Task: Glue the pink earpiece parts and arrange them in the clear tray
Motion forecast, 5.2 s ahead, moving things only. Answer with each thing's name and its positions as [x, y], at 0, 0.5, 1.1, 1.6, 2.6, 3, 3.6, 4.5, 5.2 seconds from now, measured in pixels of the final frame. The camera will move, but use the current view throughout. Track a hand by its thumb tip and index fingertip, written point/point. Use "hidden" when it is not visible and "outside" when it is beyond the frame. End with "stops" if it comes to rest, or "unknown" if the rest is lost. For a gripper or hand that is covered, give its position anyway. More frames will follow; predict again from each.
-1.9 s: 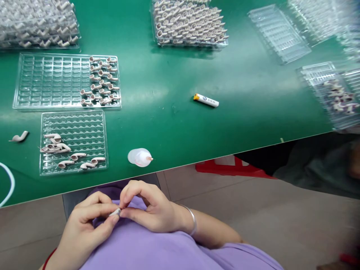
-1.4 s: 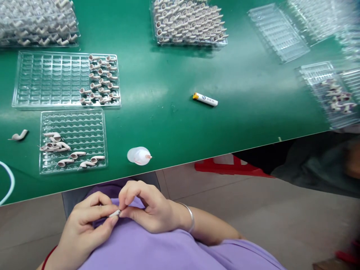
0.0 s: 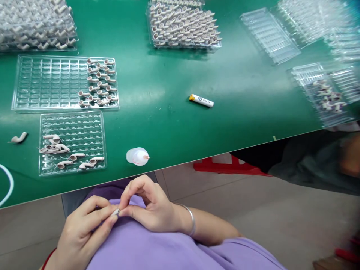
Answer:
translucent glue bottle: [137, 156] [137, 156] [137, 156] [137, 156] [137, 156] [137, 156] [137, 156] [132, 157] [120, 180]
pink earpiece part: [115, 213] [115, 214] [115, 213] [115, 210] [60, 86] [76, 81] [82, 87] stops
pink earpiece part: [96, 160] [96, 160] [96, 160] [96, 160] [96, 160] [96, 160] [96, 160] [93, 162] [83, 188]
left hand: [110, 217]/[124, 209] [108, 216]/[122, 210] [108, 218]/[120, 214] [107, 214]/[119, 207] [66, 92]/[65, 88] [74, 83]/[79, 85] [66, 83]/[72, 85] [89, 163]/[93, 159] [84, 191]/[88, 187]
right hand: [120, 215]/[129, 199] [120, 212]/[125, 189] [118, 211]/[126, 203] [118, 207]/[127, 204] [164, 147]/[168, 150] [164, 144]/[168, 147] [159, 150]/[161, 140] [125, 165]/[126, 149] [118, 194]/[118, 169]

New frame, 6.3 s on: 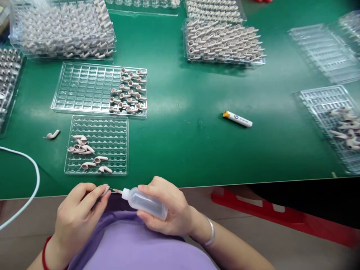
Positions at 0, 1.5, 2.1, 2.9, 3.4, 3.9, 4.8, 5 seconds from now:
translucent glue bottle: [146, 202] [133, 215] [131, 215] [173, 161] [155, 102] [176, 104] [186, 103] [186, 104]
large clear plastic tray: [101, 89] [101, 89] [101, 89] [101, 89] [96, 86] [113, 82] [115, 87] [115, 87]
pink earpiece part: [106, 191] [120, 197] [121, 197] [116, 191] [59, 97] [80, 84] [125, 73] [127, 76]
left hand: [103, 193]/[107, 188] [125, 200]/[127, 205] [125, 196]/[125, 206] [117, 194]/[115, 191] [75, 95]/[69, 102] [95, 85]/[88, 89] [121, 76]/[125, 78] [120, 76]/[124, 77]
right hand: [142, 212]/[139, 188] [134, 199]/[131, 200] [134, 199]/[131, 199] [156, 167]/[160, 155] [141, 109]/[145, 104] [164, 107]/[165, 103] [174, 103]/[173, 100] [174, 103]/[173, 102]

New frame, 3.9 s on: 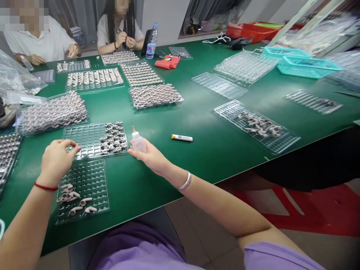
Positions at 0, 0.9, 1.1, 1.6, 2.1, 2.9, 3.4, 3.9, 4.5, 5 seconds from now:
translucent glue bottle: [138, 145] [145, 142] [145, 143] [145, 164] [140, 178] [113, 190] [123, 208] [132, 234] [134, 232] [129, 225]
pink earpiece part: [71, 149] [101, 132] [102, 134] [105, 137] stops
pink earpiece part: [67, 187] hidden hidden [70, 188] [76, 183] [97, 193] [92, 223] [100, 232] [100, 230] [113, 241]
left hand: [82, 145]/[78, 148] [100, 133]/[104, 133] [99, 134]/[102, 133] [74, 185]/[73, 185] [83, 184]/[81, 175] [97, 195]/[98, 192] [90, 229]/[93, 221] [94, 240]/[99, 229] [96, 242]/[99, 230] [99, 254]/[109, 242]
right hand: [128, 150]/[131, 145] [134, 146]/[137, 142] [135, 146]/[138, 143] [133, 172]/[138, 168] [128, 188]/[134, 182] [99, 200]/[108, 189] [122, 223]/[121, 200] [133, 249]/[124, 220] [135, 249]/[127, 220] [119, 245]/[122, 220]

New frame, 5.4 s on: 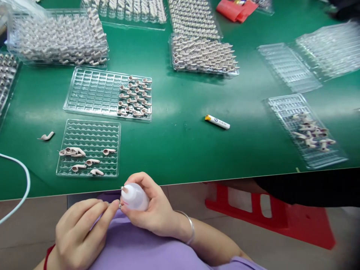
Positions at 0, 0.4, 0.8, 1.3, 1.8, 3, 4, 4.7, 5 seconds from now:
translucent glue bottle: [135, 197] [137, 200] [136, 191] [143, 190] [137, 202] [138, 201] [139, 200] [125, 215] [125, 215]
pink earpiece part: [119, 205] [120, 209] [116, 208] [103, 195] [99, 189] [99, 189] [107, 203] [112, 197] [113, 196]
left hand: [102, 211]/[114, 206] [105, 213]/[117, 207] [110, 209]/[118, 205] [97, 200]/[103, 192] [97, 194]/[101, 187] [97, 195]/[102, 187] [108, 208]/[110, 199] [117, 198]/[118, 207] [116, 197]/[118, 204]
right hand: [122, 215]/[128, 190] [121, 218]/[128, 191] [122, 210]/[129, 185] [136, 204]/[144, 180] [132, 212]/[130, 188] [134, 213]/[132, 189] [126, 207]/[132, 186] [125, 198]/[124, 201] [126, 198]/[124, 201]

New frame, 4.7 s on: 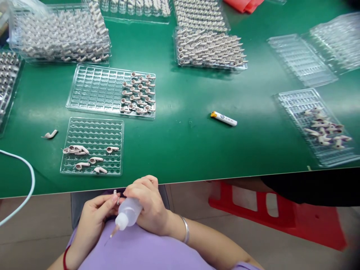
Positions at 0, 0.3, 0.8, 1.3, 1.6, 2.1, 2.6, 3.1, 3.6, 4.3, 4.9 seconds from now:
translucent glue bottle: [129, 213] [129, 212] [128, 211] [126, 211] [158, 195] [170, 158] [169, 158] [171, 156] [164, 154] [144, 189] [139, 196]
pink earpiece part: [116, 195] [117, 194] [117, 193] [116, 193] [114, 198] [116, 119] [122, 70] [127, 75] stops
pink earpiece part: [112, 149] [112, 149] [112, 149] [112, 149] [112, 149] [112, 149] [112, 149] [112, 149] [108, 150] [101, 182] [102, 184]
left hand: [121, 196]/[121, 204] [120, 194]/[122, 201] [124, 193]/[124, 200] [120, 194]/[122, 196] [116, 202]/[116, 202] [120, 121]/[116, 120] [120, 71]/[123, 75] [115, 127]/[111, 130] [108, 149]/[108, 147] [96, 189]/[101, 182] [97, 190]/[102, 184]
right hand: [128, 196]/[128, 199] [129, 195]/[128, 198] [128, 195]/[127, 198] [126, 195]/[126, 198] [136, 196]/[149, 187] [150, 161]/[163, 154] [151, 160]/[162, 154] [158, 163]/[168, 148] [155, 162]/[162, 147] [138, 202]/[141, 178] [134, 205]/[133, 183]

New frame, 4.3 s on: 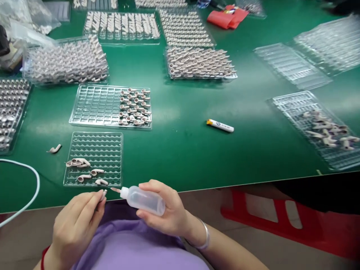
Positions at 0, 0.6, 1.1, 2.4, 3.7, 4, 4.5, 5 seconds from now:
translucent glue bottle: [144, 200] [140, 208] [139, 208] [128, 223] [164, 175] [165, 175] [161, 174] [160, 175]
pink earpiece part: [103, 194] [105, 196] [105, 196] [118, 205] [115, 115] [115, 117] stops
left hand: [99, 201]/[103, 194] [100, 202]/[105, 196] [100, 202]/[105, 196] [121, 207]/[123, 214] [113, 114]/[116, 117] [112, 117]/[114, 116] [84, 161]/[84, 162] [87, 159]/[87, 161]
right hand: [139, 214]/[141, 190] [136, 218]/[133, 195] [134, 218]/[132, 195] [130, 209]/[125, 207] [145, 183]/[155, 168] [145, 182]/[156, 168] stops

